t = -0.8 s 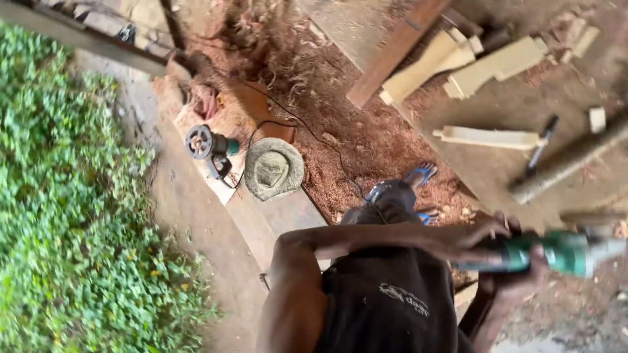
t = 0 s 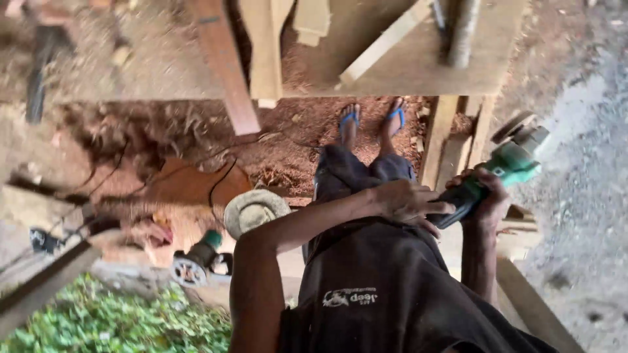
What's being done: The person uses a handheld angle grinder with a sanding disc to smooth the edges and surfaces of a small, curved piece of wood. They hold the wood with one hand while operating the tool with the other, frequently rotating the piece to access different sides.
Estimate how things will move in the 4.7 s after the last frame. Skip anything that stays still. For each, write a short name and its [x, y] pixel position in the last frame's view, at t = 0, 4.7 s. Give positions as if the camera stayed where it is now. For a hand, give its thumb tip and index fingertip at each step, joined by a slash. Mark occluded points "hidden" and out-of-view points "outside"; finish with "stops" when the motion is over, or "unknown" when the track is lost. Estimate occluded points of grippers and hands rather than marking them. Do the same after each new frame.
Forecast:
green and grey angle grinder: [502, 169] [485, 122]
curved pale wood piece: [386, 43] [441, 60]
left hand: [437, 237]/[456, 213] [424, 70]/[426, 66]
right hand: [477, 177]/[475, 175] [459, 121]/[484, 118]

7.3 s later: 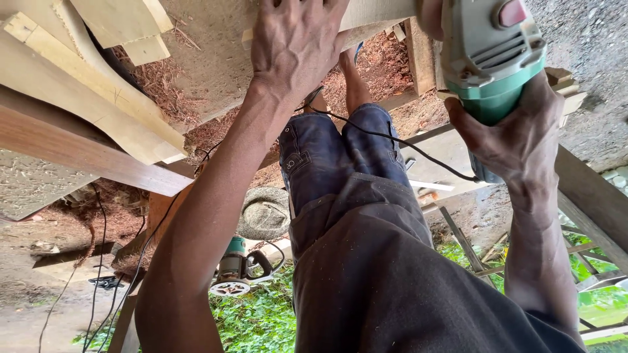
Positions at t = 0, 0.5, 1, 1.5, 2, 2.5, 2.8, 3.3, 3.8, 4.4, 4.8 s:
green and grey angle grinder: [493, 88] [498, 81] [508, 74] [534, 74] [497, 130] [495, 132] [487, 132] [481, 140] [511, 121] [549, 107] [526, 115]
curved pale wood piece: [368, 14] [366, 14] [362, 14] [369, 9] [369, 25] [387, 36] [356, 11] [431, 6] [484, 14] outside outside
left hand: [353, 26]/outside [353, 28]/outside [346, 28]/outside [340, 27]/outside [341, 43]/[342, 4] [327, 112]/[330, 69] [288, 50]/[259, 29] [364, 59]/outside [442, 32]/[413, 32] [363, 36]/[344, 1] [422, 44]/outside
right hand: [454, 100]/[504, 65] [457, 96]/[506, 75] [462, 90]/[513, 68] [481, 91]/[530, 77] [462, 138]/[488, 129] [464, 138]/[489, 127] [456, 140]/[478, 134] [452, 147]/[471, 145] [479, 133]/[495, 136] [500, 121]/[530, 115] [486, 131]/[502, 123]

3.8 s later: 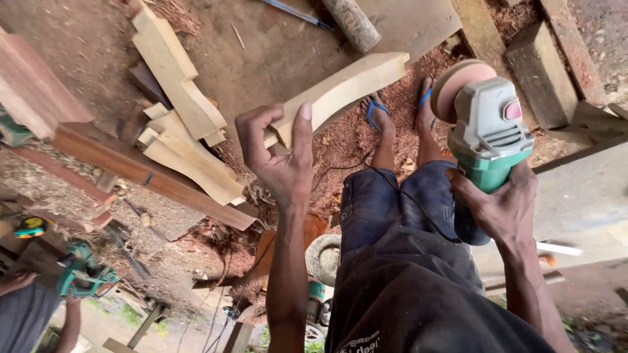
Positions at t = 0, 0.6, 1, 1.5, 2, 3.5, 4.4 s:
green and grey angle grinder: [489, 159] [502, 142] [483, 152] [542, 159] [549, 65] [620, 53] [495, 15]
curved pale wood piece: [339, 91] [350, 76] [335, 80] [369, 5] outside outside outside
left hand: [303, 109]/[286, 112] [320, 110]/[296, 93] [315, 114]/[286, 87] [344, 51]/[328, 17] [320, 49]/[332, 2] [361, 41]/[326, 57] [331, 27]/outside
right hand: [451, 173]/[480, 175] [454, 160]/[493, 151] [442, 170]/[466, 161] [496, 174]/[525, 164] [496, 91]/[535, 61] [556, 77]/[568, 75] [448, 54]/[488, 12]

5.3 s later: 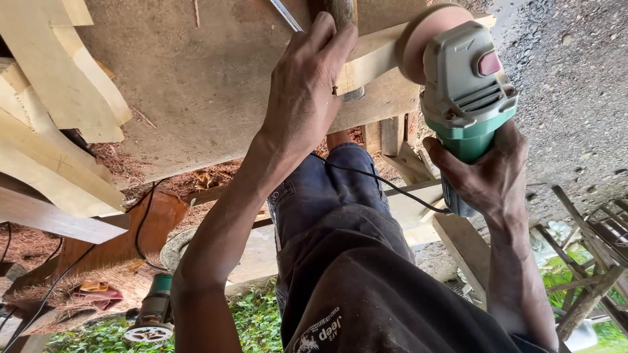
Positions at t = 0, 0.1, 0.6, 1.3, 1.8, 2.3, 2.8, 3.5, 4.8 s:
green and grey angle grinder: [469, 127] [470, 127] [484, 122] [523, 114] [473, 122] [488, 117] [514, 112] [516, 113] [523, 111]
curved pale wood piece: [391, 51] [391, 51] [402, 44] [419, 36] [391, 47] [405, 40] [415, 35] [415, 37] [421, 35]
left hand: [315, 87]/[344, 53] [314, 89]/[343, 55] [316, 85]/[343, 51] [313, 91]/[346, 45] [315, 88]/[346, 48] [314, 87]/[343, 53] [314, 79]/[343, 55] [322, 83]/[343, 55] [337, 74]/[353, 58]
right hand: [432, 140]/[457, 112] [434, 139]/[463, 117] [445, 136]/[486, 108] [477, 129]/[511, 107] [437, 139]/[466, 107] [453, 131]/[486, 112] [475, 127]/[516, 104] [474, 126]/[514, 95] [488, 129]/[510, 100]

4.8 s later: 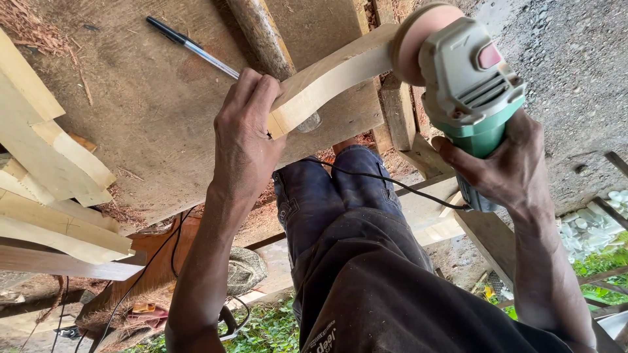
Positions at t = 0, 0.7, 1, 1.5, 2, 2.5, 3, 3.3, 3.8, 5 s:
green and grey angle grinder: [475, 120] [428, 146] [413, 150] [425, 140] [446, 135] [472, 126] [421, 139] [416, 136] [432, 129] [464, 123]
curved pale wood piece: [345, 69] [324, 82] [308, 88] [314, 84] [325, 79] [330, 73] [312, 86] [306, 88] [319, 81] [331, 72]
left hand: [276, 117]/[280, 104] [267, 128]/[269, 108] [259, 127]/[269, 109] [257, 135]/[264, 109] [255, 129]/[267, 105] [258, 127]/[268, 103] [262, 128]/[270, 108] [255, 130]/[266, 109] [261, 136]/[266, 108] [271, 128]/[269, 110]
right hand: [440, 143]/[463, 108] [393, 168]/[415, 131] [382, 170]/[402, 136] [393, 160]/[422, 123] [412, 153]/[450, 122] [432, 146]/[474, 114] [392, 162]/[414, 125] [388, 160]/[411, 125] [399, 150]/[433, 116] [425, 143]/[468, 105]

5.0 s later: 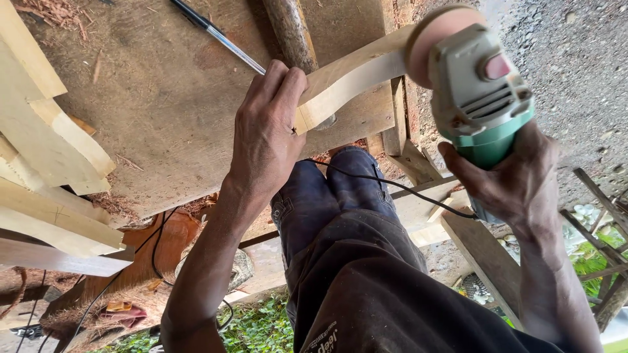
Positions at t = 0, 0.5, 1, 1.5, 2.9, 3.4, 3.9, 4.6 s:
green and grey angle grinder: [485, 130] [480, 122] [494, 124] [502, 117] [531, 123] [493, 151] [477, 174] [475, 173]
curved pale wood piece: [363, 71] [366, 69] [373, 63] [377, 65] [371, 70] [389, 75] [301, 124] [375, 93]
left hand: [292, 123]/[298, 103] [294, 120]/[300, 103] [294, 124]/[309, 96] [308, 124]/[314, 91] [299, 112]/[312, 101] [377, 133]/[356, 83] [268, 165]/[212, 139] [396, 160]/[375, 175]
right hand: [446, 147]/[488, 113] [448, 142]/[489, 115] [460, 144]/[496, 104] [468, 138]/[503, 106] [490, 132]/[514, 116] [464, 163]/[485, 150] [451, 183]/[476, 167] [453, 187]/[466, 180]

